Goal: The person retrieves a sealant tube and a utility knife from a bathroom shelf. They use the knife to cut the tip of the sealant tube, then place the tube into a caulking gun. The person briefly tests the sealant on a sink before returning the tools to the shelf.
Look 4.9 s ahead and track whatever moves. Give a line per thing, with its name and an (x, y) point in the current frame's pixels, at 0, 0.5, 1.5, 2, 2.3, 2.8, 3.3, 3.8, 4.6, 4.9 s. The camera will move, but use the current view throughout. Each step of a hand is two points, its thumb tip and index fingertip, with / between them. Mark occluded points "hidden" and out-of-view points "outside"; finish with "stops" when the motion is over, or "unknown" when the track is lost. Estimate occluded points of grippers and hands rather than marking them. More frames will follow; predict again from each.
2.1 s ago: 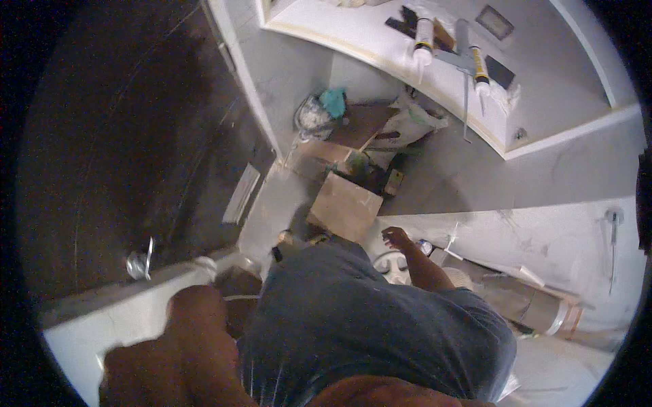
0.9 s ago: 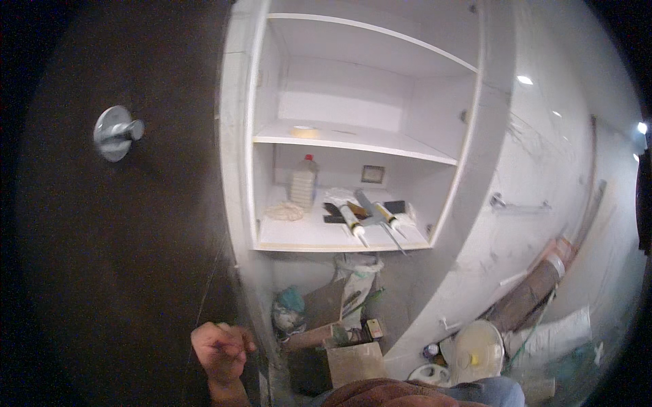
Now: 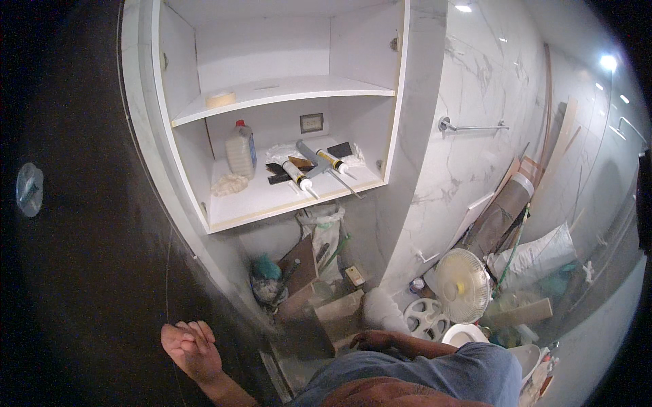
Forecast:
left hand: (182, 345)/(186, 336) (193, 327)/(202, 328) (369, 320)/(385, 322) (405, 347)/(414, 348) (411, 361)/(417, 360) (397, 362)/(403, 358) (373, 343)/(381, 334) (373, 320)/(377, 304) (423, 347)/(431, 342) (430, 369)/(437, 364)
right hand: (361, 352)/(351, 350) (364, 342)/(357, 341) (355, 319)/(354, 296) (367, 315)/(372, 290) (362, 314)/(365, 291) (354, 317)/(351, 294) (346, 314)/(347, 292) (346, 311)/(349, 289) (351, 309)/(353, 289) (355, 308)/(357, 288)

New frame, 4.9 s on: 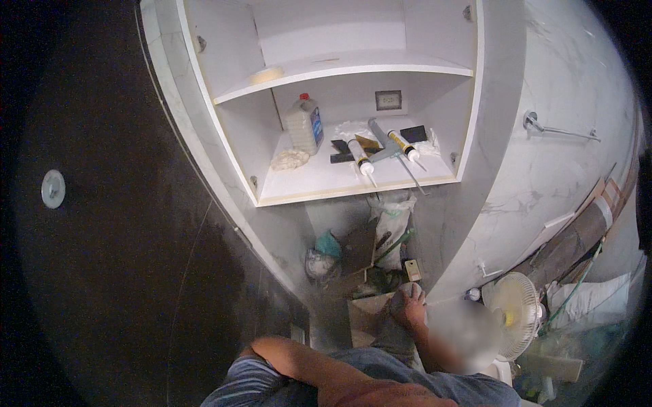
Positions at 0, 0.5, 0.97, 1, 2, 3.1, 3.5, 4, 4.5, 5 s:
white sealant tube with black and yellow label: (360, 157) (360, 157) (360, 157) (360, 157) (360, 157) (360, 157) (360, 157) (354, 153) (344, 122) (331, 304)
white tapered sealant nozzle: (373, 181) (373, 181) (373, 181) (373, 181) (373, 181) (373, 181) (373, 181) (351, 142) (329, 106) (305, 257)
left hand: outside outside/(381, 406) (391, 340)/(392, 346) (391, 337)/(391, 343) (359, 308)/(361, 306) (340, 342)/(337, 339) (332, 329)/(331, 325) (366, 183)/(373, 176) (335, 112)/(335, 110) (306, 248)/(310, 266)
right hand: (392, 310)/(401, 289) (389, 311)/(394, 291) (390, 306)/(394, 287) (390, 305)/(394, 286) (370, 317)/(369, 306) (356, 337)/(353, 334) (371, 315)/(376, 317) (387, 308)/(393, 312) (402, 304)/(405, 308) (327, 337)/(311, 305)

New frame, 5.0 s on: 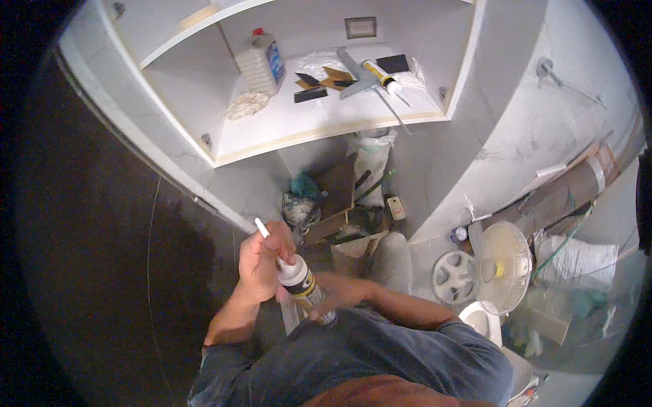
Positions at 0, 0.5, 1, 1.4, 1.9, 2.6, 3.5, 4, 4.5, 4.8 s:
white sealant tube with black and yellow label: (307, 291) (309, 315) (336, 267) (343, 268) (345, 275) (342, 275) (364, 273) (360, 276) stops
white tapered sealant nozzle: (269, 238) (230, 266) (293, 220) (295, 221) (301, 223) (291, 233) (296, 233) (285, 239) (297, 242) (296, 212)
left hand: (266, 231)/(276, 248) (212, 248)/(234, 282) (289, 221)/(298, 208) (312, 224)/(309, 214) (313, 237)/(319, 224) (308, 221)/(308, 236) (310, 224)/(314, 239) (297, 234)/(305, 220) (303, 241)/(315, 229) (299, 241)/(310, 242)
right hand: (310, 319)/(288, 281) (349, 321)/(313, 329) (337, 290)/(339, 262) (343, 292)/(344, 263) (349, 299)/(349, 275) (349, 296)/(353, 269) (359, 292)/(362, 270) (356, 295)/(361, 274) (358, 296)/(364, 276) (358, 295)/(366, 278)

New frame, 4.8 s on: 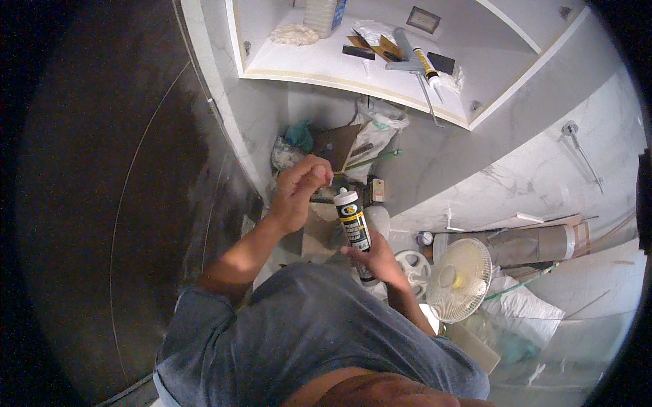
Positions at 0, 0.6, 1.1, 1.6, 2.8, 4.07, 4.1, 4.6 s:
white sealant tube with black and yellow label: (354, 231) (361, 242) (361, 242) (360, 242) (338, 179) (314, 56) (312, 59) (309, 66)
white tapered sealant nozzle: (332, 140) (345, 97) (412, 61) (463, 77) hidden (448, 92) (450, 92) (466, 68)
left hand: (323, 169)/(329, 176) (344, 92)/(350, 85) (403, 72)/(399, 68) (448, 88)/(444, 81) (341, 182)/(341, 173) (323, 70)/(312, 52) (321, 71)/(311, 52) (324, 74)/(312, 59)
right hand: (343, 249)/(353, 236) (350, 245)/(355, 245) (351, 244)/(355, 244) (351, 244)/(354, 245) (350, 200)/(359, 173) (441, 102)/(446, 95) (441, 102)/(447, 95) (460, 79)/(462, 76)

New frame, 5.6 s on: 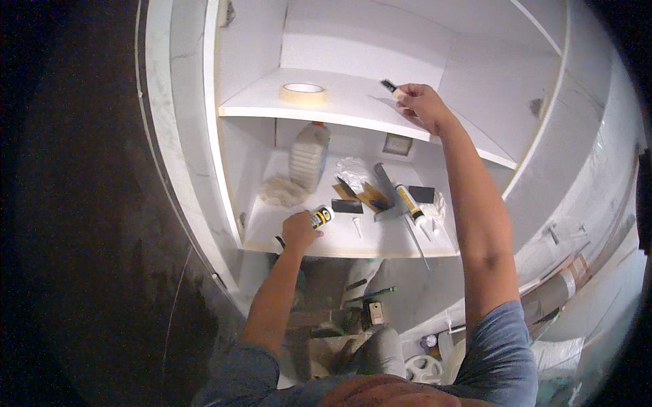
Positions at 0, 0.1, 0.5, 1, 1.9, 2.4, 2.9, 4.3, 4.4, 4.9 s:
white sealant tube with black and yellow label: (305, 226) (304, 226) (335, 306) (352, 381) (330, 397) (332, 406) (336, 406) (330, 397) stops
utility knife with cream and black handle: (396, 92) (420, 87) (416, 329) (384, 366) (350, 402) outside outside (343, 406) stops
left hand: (320, 237)/(306, 221) (319, 235)/(306, 219) (352, 294)/(342, 285) (370, 382)/(366, 357) outside/(345, 382) outside/(347, 387) outside/(349, 391) outside/(339, 386) outside/(339, 386) outside/(332, 380)
right hand: (398, 99)/(392, 95) (420, 100)/(413, 95) (419, 328)/(409, 326) (393, 371)/(390, 363) outside/(349, 395) outside/(350, 406) outside outside/(346, 402) stops

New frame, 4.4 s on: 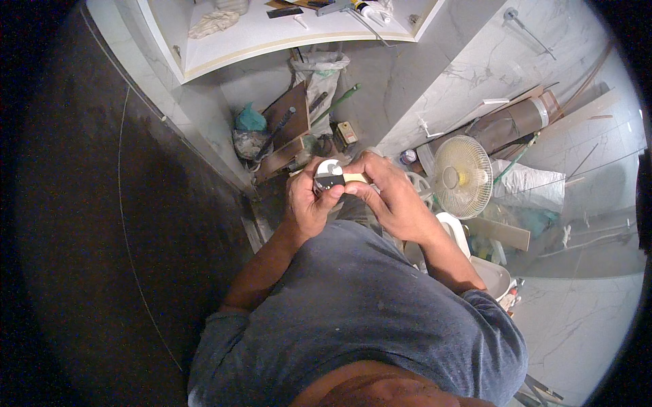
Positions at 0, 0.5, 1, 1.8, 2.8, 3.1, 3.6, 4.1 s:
left hand: (343, 187)/(333, 166) (347, 184)/(321, 154) (344, 186)/(328, 160) (344, 186)/(330, 163) (343, 183)/(322, 159) (344, 184)/(332, 169) (342, 182)/(330, 166) (341, 180)/(325, 160)

